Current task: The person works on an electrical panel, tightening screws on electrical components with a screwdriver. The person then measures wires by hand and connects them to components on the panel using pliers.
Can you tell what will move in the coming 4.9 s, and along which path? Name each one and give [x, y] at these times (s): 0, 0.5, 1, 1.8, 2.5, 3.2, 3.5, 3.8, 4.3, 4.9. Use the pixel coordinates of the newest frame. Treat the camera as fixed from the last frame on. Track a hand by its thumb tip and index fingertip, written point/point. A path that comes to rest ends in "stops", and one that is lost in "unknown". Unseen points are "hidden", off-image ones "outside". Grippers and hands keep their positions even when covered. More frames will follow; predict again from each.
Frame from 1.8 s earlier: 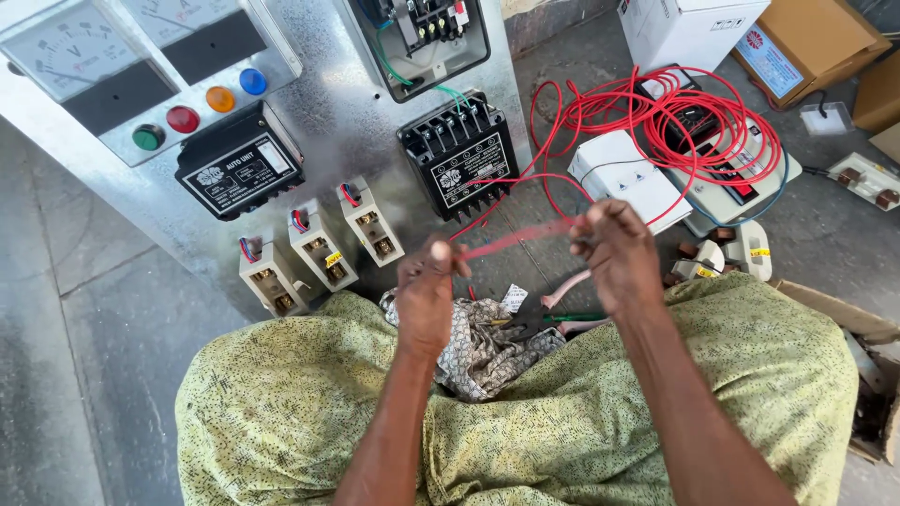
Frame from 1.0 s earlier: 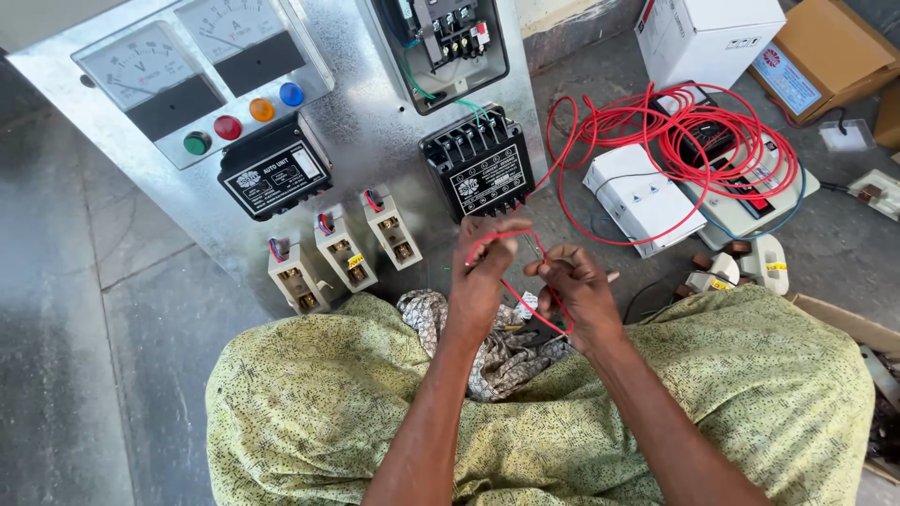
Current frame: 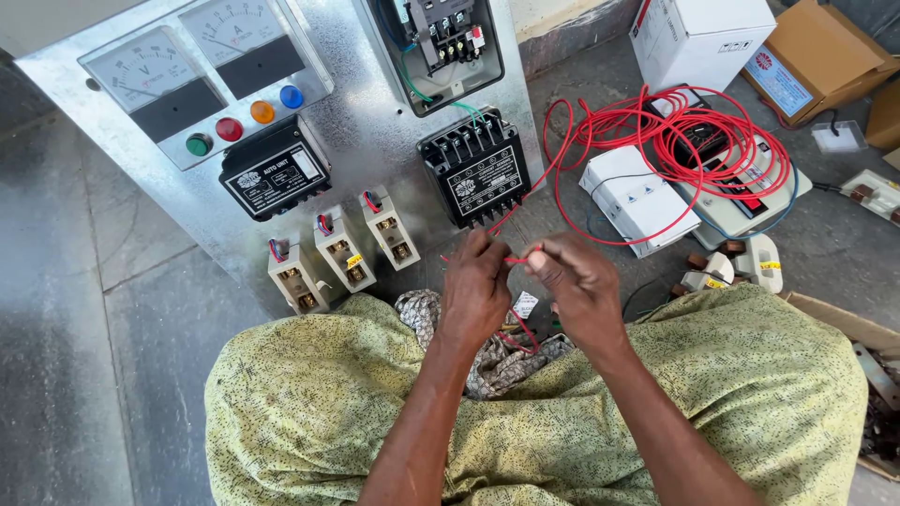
long red wire: [516, 260] [550, 191] [563, 189] [538, 234] [521, 251] [477, 171] [478, 142] [461, 125] [449, 123] [444, 121]
left hand: [507, 262]/[504, 257] [482, 259]/[487, 237] [486, 260]/[491, 248] [478, 222]/[502, 218] [473, 198]/[485, 188] [487, 159]/[498, 146] [428, 141]/[416, 95] [423, 125]/[422, 82] [418, 125]/[425, 88] [436, 113]/[422, 82]
right hand: [536, 257]/[531, 254] [562, 216]/[573, 214] [572, 159]/[567, 164] [597, 216]/[587, 215] [567, 239]/[554, 249] [495, 182]/[494, 173] [487, 159]/[485, 137] [470, 141]/[464, 120] [451, 134]/[452, 122] [448, 118]/[449, 117]

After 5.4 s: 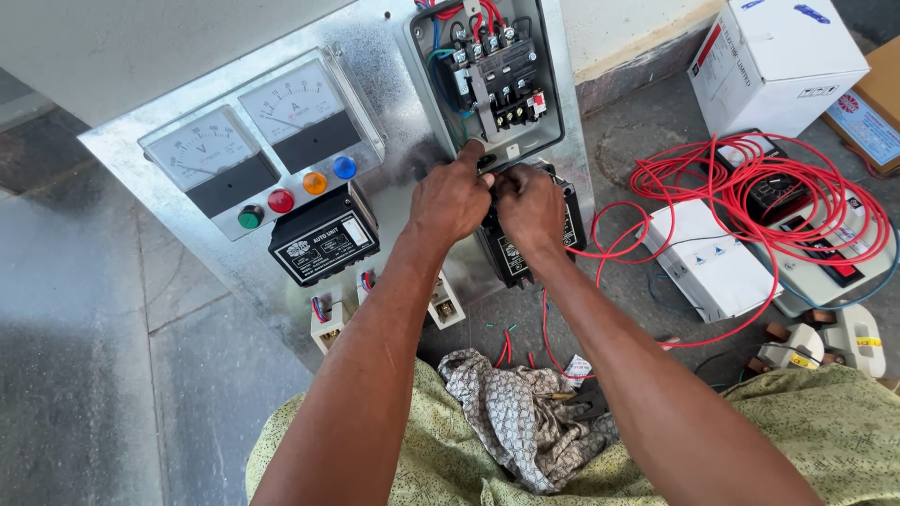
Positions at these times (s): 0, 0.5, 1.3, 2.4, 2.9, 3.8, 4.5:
long red wire: [574, 252] [595, 263] [583, 244] [608, 278] [605, 253] [524, 262] [547, 257]
left hand: [490, 179]/[477, 150] [488, 179]/[476, 147] [473, 164]/[476, 146] [573, 290]/[576, 278] [580, 297]/[571, 269] [521, 291]/[524, 288] [547, 294]/[553, 294]
right hand: [503, 179]/[504, 180] [503, 180]/[491, 181] [504, 189]/[494, 183] [614, 288]/[629, 287] [602, 274]/[606, 260] [529, 282]/[520, 259] [546, 284]/[525, 278]

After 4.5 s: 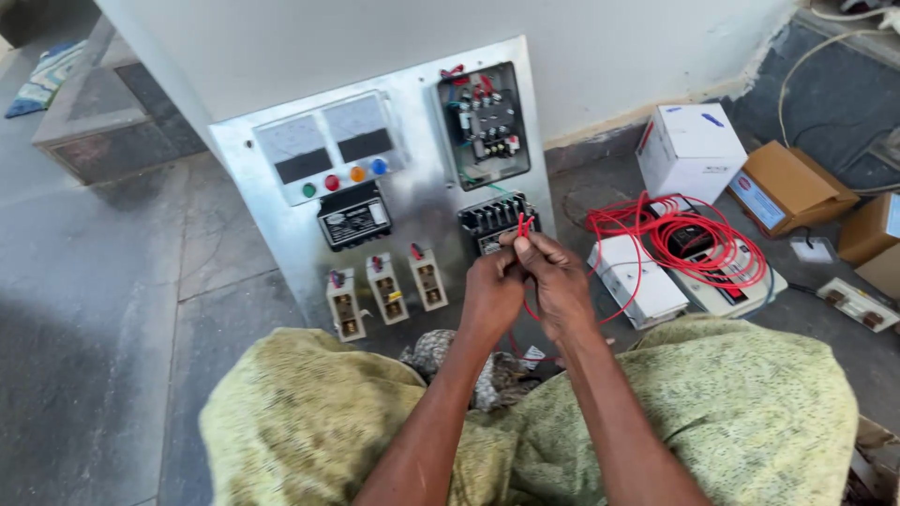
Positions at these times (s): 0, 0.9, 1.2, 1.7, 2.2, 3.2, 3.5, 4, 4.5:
long red wire: [523, 232] [539, 255] [529, 219] [560, 233] [559, 250] [557, 259] [568, 259] [507, 216] [514, 224]
left hand: [521, 263]/[525, 267] [535, 271]/[544, 268] [485, 253]/[495, 248] [482, 209]/[487, 171] [490, 211]/[488, 175] [484, 206]/[484, 173] [502, 218]/[487, 174] stops
right hand: [521, 244]/[507, 243] [537, 257]/[529, 254] [529, 223]/[529, 217] [503, 197]/[502, 197] [505, 194]/[499, 195] [503, 205]/[498, 208] [504, 200]/[499, 199] stops

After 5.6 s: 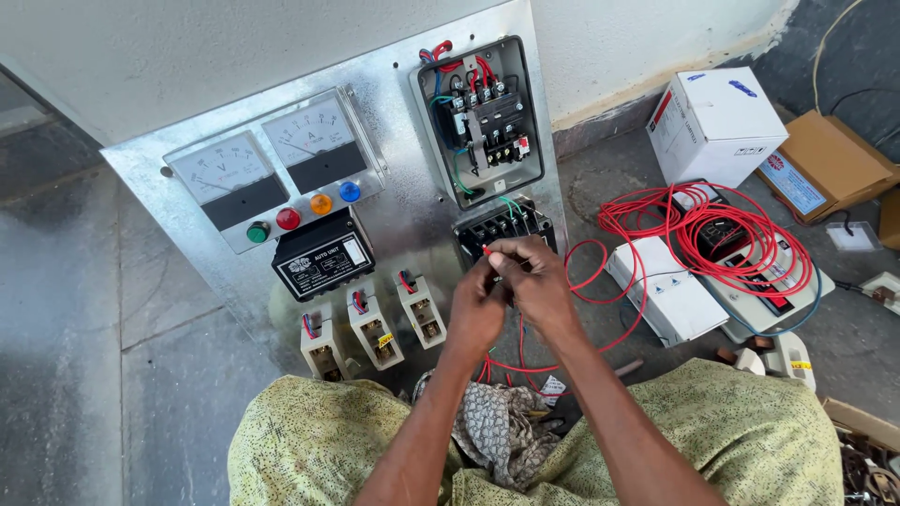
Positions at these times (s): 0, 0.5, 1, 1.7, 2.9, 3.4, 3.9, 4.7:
long red wire: [489, 254] [497, 255] [491, 251] [494, 248] [493, 217] [482, 217] [482, 219] [493, 207]
left hand: [512, 278]/[513, 258] [496, 271]/[502, 276] [489, 264]/[498, 270] [494, 238]/[488, 256] [479, 226]/[480, 200] [479, 232]/[461, 199] [479, 233]/[474, 204] [470, 219]/[481, 198]
right hand: [494, 259]/[494, 249] [499, 234]/[495, 246] [492, 235]/[490, 239] [510, 241]/[488, 216] [477, 176]/[485, 176] [473, 179]/[480, 175] [467, 184]/[474, 171] [493, 180]/[485, 170]

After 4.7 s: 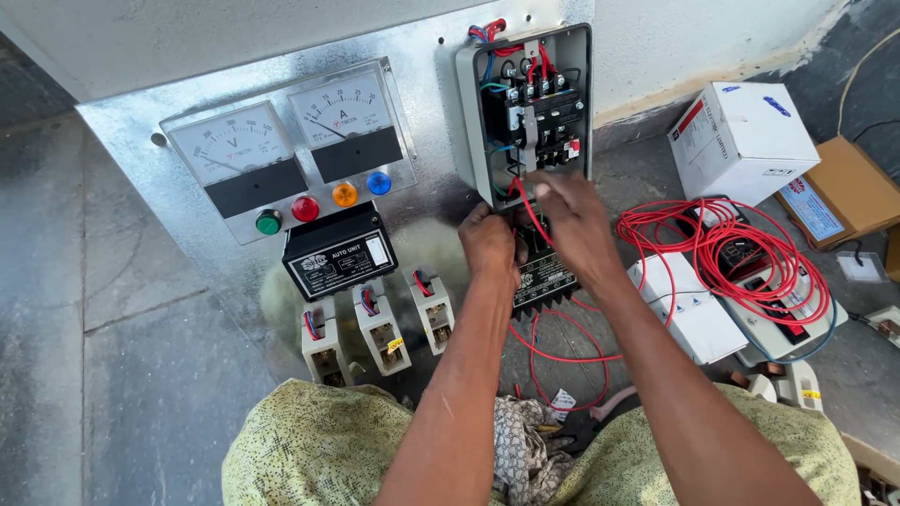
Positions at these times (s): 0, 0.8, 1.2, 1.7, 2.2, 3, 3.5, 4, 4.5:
long red wire: [532, 214] [535, 180] [535, 182] [526, 232] [518, 241] [526, 261] [521, 279] [524, 283] [523, 262]
left hand: [501, 222]/[516, 202] [512, 214]/[520, 219] [517, 221]/[516, 234] [534, 254]/[529, 271] [512, 276]/[523, 280] [500, 247]/[517, 263] [513, 276]/[510, 246] [512, 282]/[513, 264] [503, 297]/[501, 280]
right hand: [540, 186]/[530, 173] [566, 191]/[550, 170] [559, 188]/[547, 173] [562, 205]/[549, 177] [527, 255]/[527, 251] [553, 273]/[545, 264] [516, 312]/[513, 307] [532, 297]/[531, 282] [527, 276]/[537, 275]

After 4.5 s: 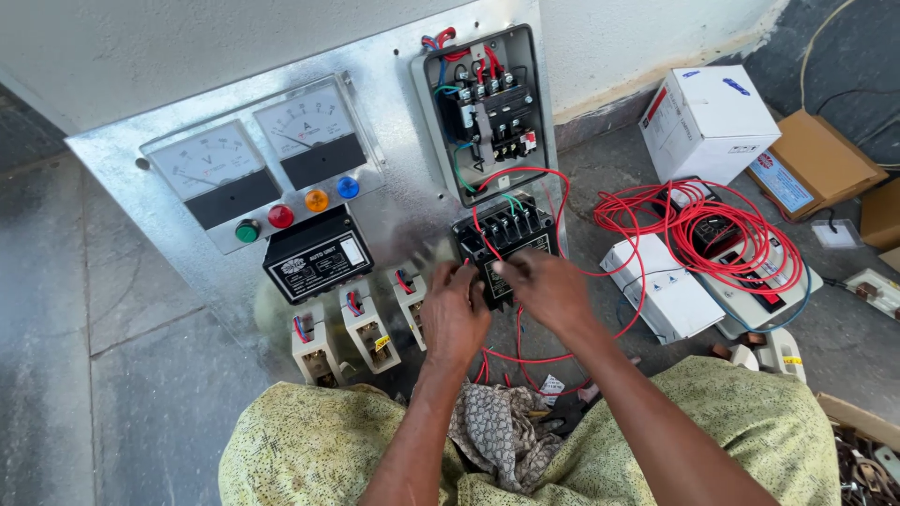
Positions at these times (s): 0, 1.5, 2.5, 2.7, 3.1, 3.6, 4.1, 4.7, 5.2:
long red wire: [494, 253] [513, 238] [524, 239] [522, 225] [522, 227] [509, 235] [518, 228] [521, 228] [510, 234]
pink-handled pliers: [582, 398] [585, 369] [555, 305] [564, 297] [557, 272] [553, 258] [572, 267] [572, 278] [553, 259]
left hand: [477, 288]/[474, 272] [493, 249]/[507, 242] [514, 250]/[518, 240] [516, 234]/[515, 226] [519, 232]/[523, 222] [518, 241]/[510, 248] [516, 232]/[522, 228] [516, 233]/[524, 230] [511, 245]/[520, 246]
right hand: [498, 266]/[509, 266] [598, 375]/[586, 354] [541, 291]/[530, 285] [550, 302]/[549, 290] [556, 323]/[571, 260] [571, 302]/[581, 238] [556, 290]/[554, 292] [553, 318]/[556, 286] [570, 301]/[575, 236]

